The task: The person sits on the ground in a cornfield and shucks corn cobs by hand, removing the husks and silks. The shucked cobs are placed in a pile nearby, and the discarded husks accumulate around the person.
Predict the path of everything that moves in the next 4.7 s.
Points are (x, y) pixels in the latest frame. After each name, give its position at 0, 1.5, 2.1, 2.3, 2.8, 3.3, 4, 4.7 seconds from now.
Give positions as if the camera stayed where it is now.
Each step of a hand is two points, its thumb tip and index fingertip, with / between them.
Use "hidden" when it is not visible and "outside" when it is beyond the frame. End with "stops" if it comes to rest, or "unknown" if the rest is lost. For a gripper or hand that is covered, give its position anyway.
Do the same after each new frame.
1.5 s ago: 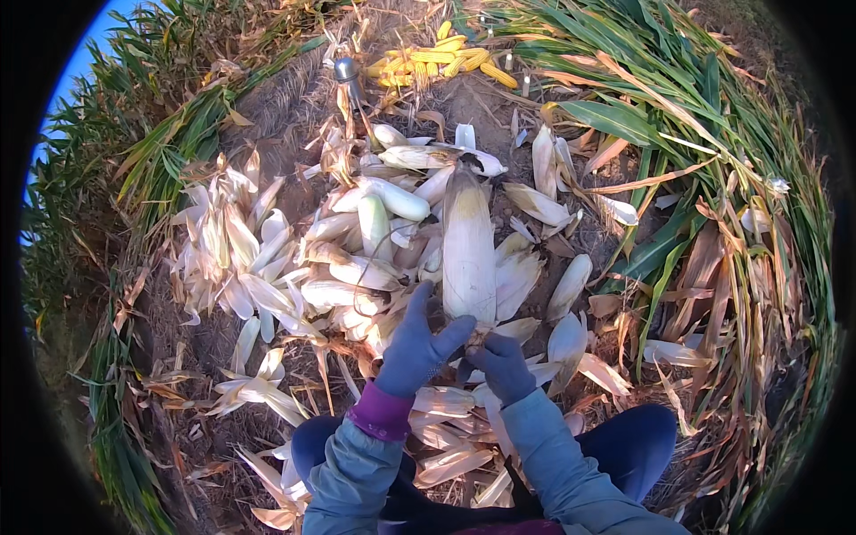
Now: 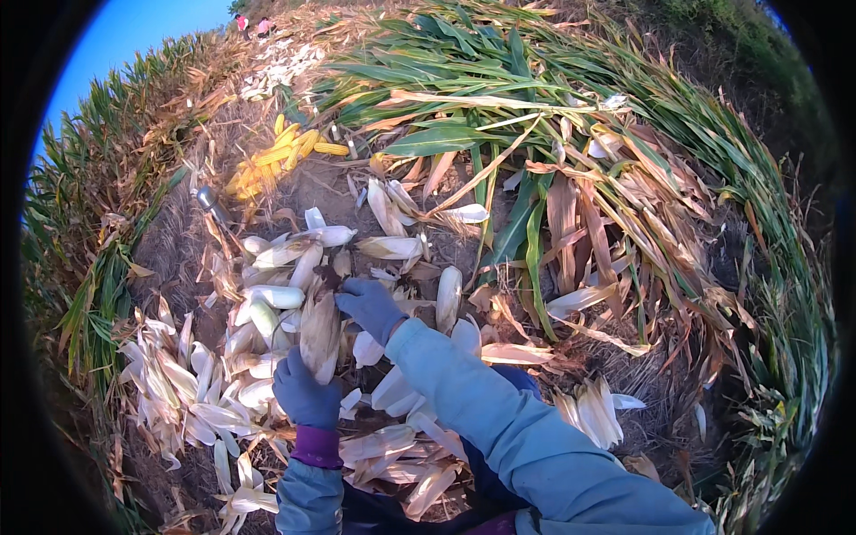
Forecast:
large yellow corn ear: (320, 334) (291, 343) (254, 384) (264, 367) (301, 361) (317, 361) (309, 345) (322, 345)
left hand: (331, 378)/(296, 349) (300, 327)/(293, 319) (227, 356)/(235, 348) (249, 347)/(239, 342) (296, 345)/(286, 332) (337, 357)/(316, 333) (329, 340)/(312, 327) (346, 356)/(311, 319)
right hand: (337, 296)/(338, 297) (325, 299)/(313, 306) (356, 408)/(360, 412) (375, 382)/(377, 369) (318, 349)/(315, 335) (307, 334)/(304, 326) (349, 309)/(338, 291) (315, 324)/(308, 316)

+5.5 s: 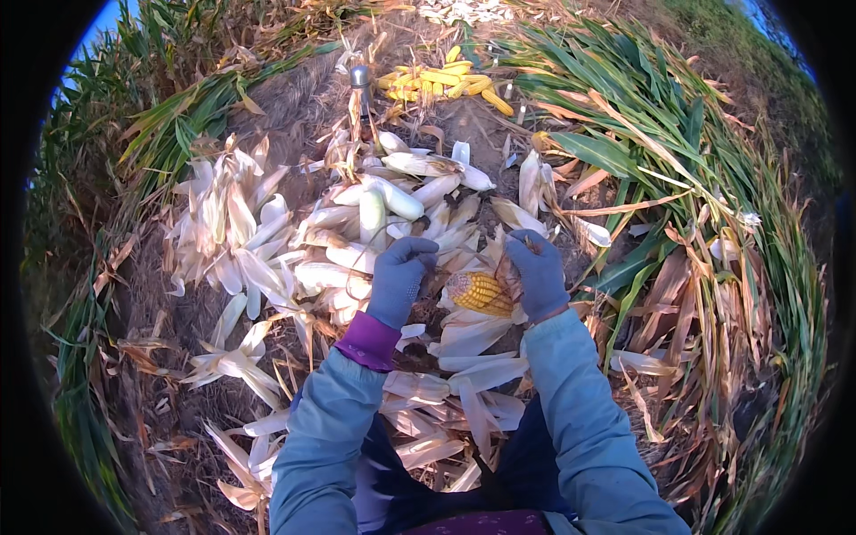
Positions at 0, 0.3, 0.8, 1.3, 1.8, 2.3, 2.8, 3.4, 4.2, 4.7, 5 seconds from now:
large yellow corn ear: (481, 293) (486, 288) (532, 279) (513, 301) (491, 276) (429, 216) (407, 245) (453, 280) (425, 260) (502, 303) (543, 296)
left hand: (430, 256)/(434, 250) (451, 254)/(454, 263) (383, 293)/(362, 257) (421, 305)/(427, 283) (485, 320)/(487, 312) (418, 218)/(432, 208) (446, 262)/(426, 233) (477, 308)/(458, 263) (386, 245)/(407, 238) (356, 252)/(361, 242) (438, 306)/(432, 293)
right hand: (509, 241)/(505, 241) (519, 237)/(513, 237) (597, 223)/(593, 224) (589, 219)/(581, 211) (596, 211)/(576, 190) (578, 256)/(547, 255) (531, 237)/(545, 218) (474, 267)/(467, 250) (605, 233)/(599, 225) (604, 227)/(598, 223) (586, 226)/(578, 222)

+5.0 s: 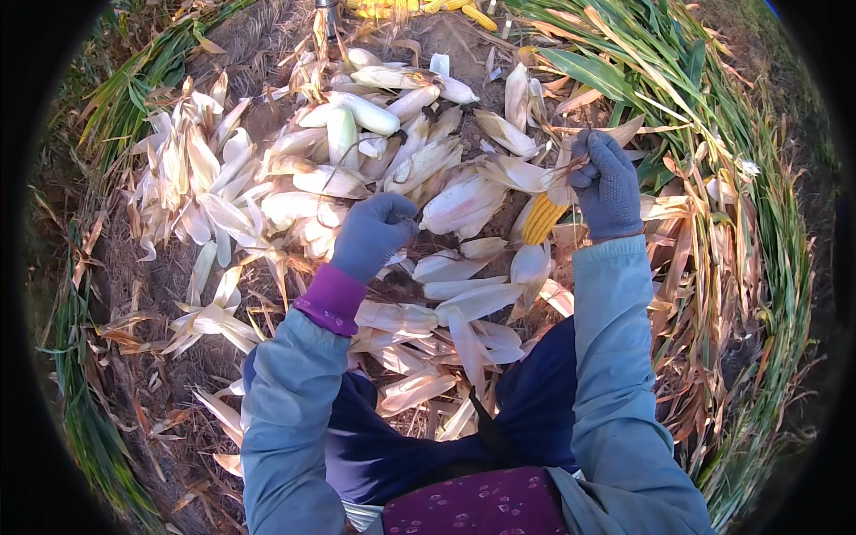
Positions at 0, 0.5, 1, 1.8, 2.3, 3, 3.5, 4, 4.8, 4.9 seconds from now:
large yellow corn ear: (543, 217) (474, 230) (434, 209) (418, 238) (425, 232) (443, 209) (469, 231) (485, 245) (377, 166) (360, 158)
bunch of pale corn husks: hidden hidden hidden (393, 167) (388, 172) (467, 255) (508, 233) (511, 225) (616, 193) (614, 201)
left hand: (419, 229)/(412, 215) (493, 264)/(470, 215) (454, 224)/(418, 198) (458, 231)/(447, 196) (472, 217)/(451, 180) (452, 236)/(436, 209) (474, 262)/(451, 214) (494, 272)/(461, 237) (402, 214)/(365, 193) (386, 201)/(348, 187)
right hand: (594, 139)/(584, 134) (614, 155)/(586, 147) (621, 156)/(608, 155) (475, 194)/(484, 170) (483, 175)/(482, 182) (562, 144)/(540, 143) (570, 144)/(546, 147) (585, 150)/(556, 154) (700, 172)/(682, 165) (700, 169)/(683, 165)

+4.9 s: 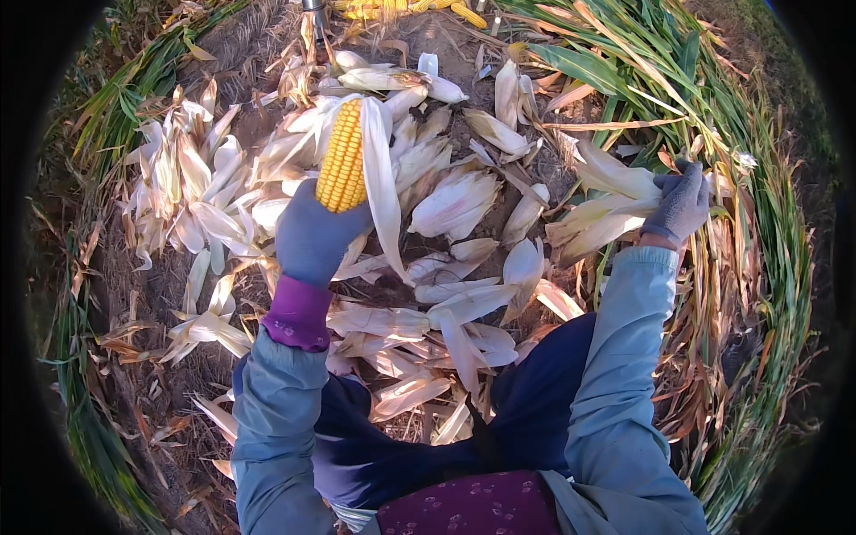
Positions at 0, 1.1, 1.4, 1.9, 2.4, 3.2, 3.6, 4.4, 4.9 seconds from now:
large yellow corn ear: (342, 163) (457, 254) (444, 250) (444, 253) (452, 259) (468, 265) (471, 256) (418, 206) (452, 232)
bunch of pale corn husks: (605, 201) (403, 362) stops
pale corn husk leaf: hidden (569, 144) (527, 137) (494, 111) (543, 145) (551, 144) (578, 124) (473, 203) (428, 149)
left hand: (369, 206)/(332, 193) (470, 287)/(454, 269) (458, 259)/(450, 273) (448, 233)/(461, 252) (464, 260)/(456, 274) (485, 271)/(470, 281) (488, 302)/(455, 268) (444, 238)/(419, 211) (433, 267)/(432, 214)
right hand: (697, 164)/(679, 161) (561, 153)/(552, 142) (509, 185)/(505, 149) (515, 214)/(517, 169) (523, 188)/(521, 183) (514, 158)/(504, 155) (558, 143)/(540, 168) (481, 256)/(489, 235) (476, 187)/(477, 163)

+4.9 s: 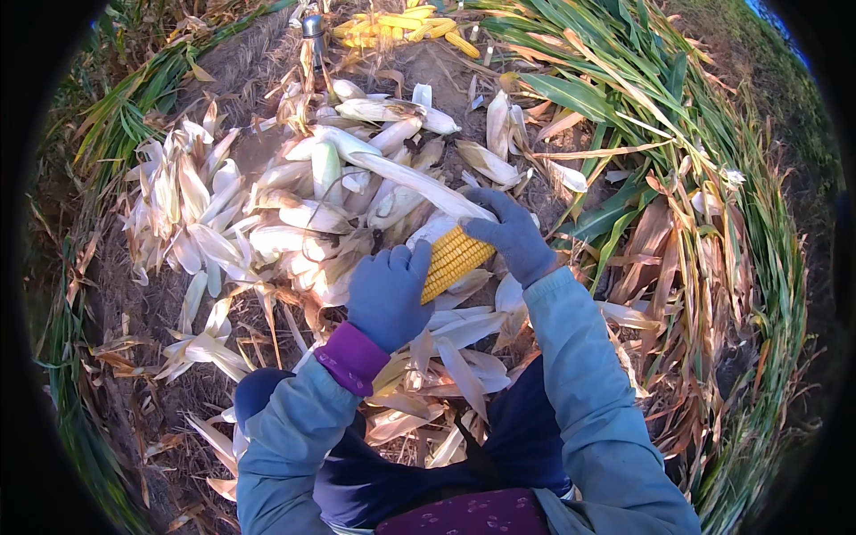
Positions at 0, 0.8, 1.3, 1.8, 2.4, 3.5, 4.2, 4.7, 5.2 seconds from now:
large yellow corn ear: (444, 265) (474, 264) (430, 277) (424, 265) (366, 221) (467, 266) hidden hidden hidden
pale corn husk leaf: (421, 185) (589, 126) (474, 176) (447, 213) (423, 291) (414, 318) stops
left hand: (425, 297)/(424, 248) (469, 316)/(450, 275) (391, 295)/(396, 258) (391, 290)/(387, 256) (398, 255)/(378, 247) (395, 320)/(381, 292) (407, 333)/(407, 291) stops
right hand: (466, 222)/(468, 198) (570, 161)/(550, 165) (494, 216)/(487, 239) (487, 230)/(489, 217) (459, 291)/(463, 256) (461, 253)/(468, 227) (504, 263)/(507, 264) (506, 276)/(509, 274) (517, 221)/(516, 225)

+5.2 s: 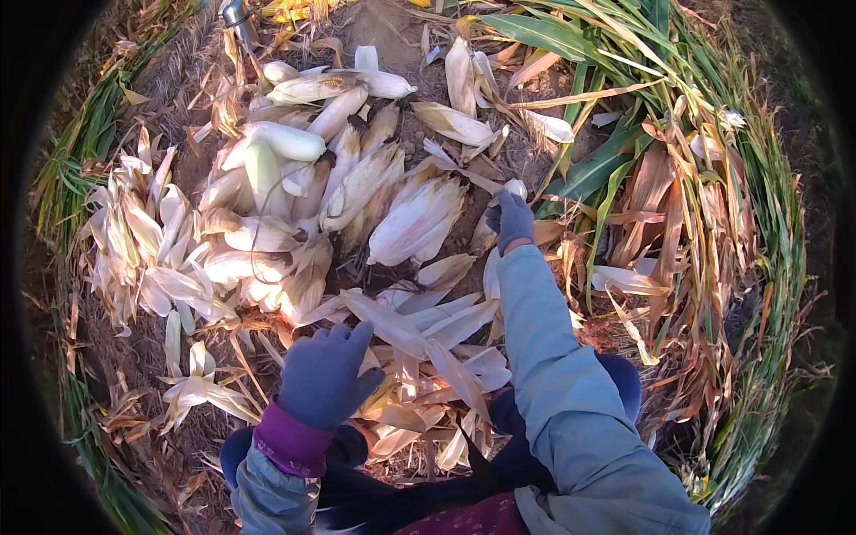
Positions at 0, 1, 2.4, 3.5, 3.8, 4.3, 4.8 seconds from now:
corn ear in pale husk: (498, 214) (500, 210) (311, 299) (322, 261) (324, 259) (289, 277) (225, 316)
left hand: (380, 376)/(368, 328) (386, 374)/(375, 331) (320, 301)/(257, 272) (391, 295)/(318, 254) (410, 287)/(348, 237) (332, 249)/(322, 218) (202, 241)/(220, 214)
right hand: (500, 191)/(499, 195) (494, 225)/(492, 223) (425, 198)/(414, 172) (395, 207)/(386, 199) (411, 200)/(405, 192) (389, 222)/(386, 211) (439, 202)/(413, 205)

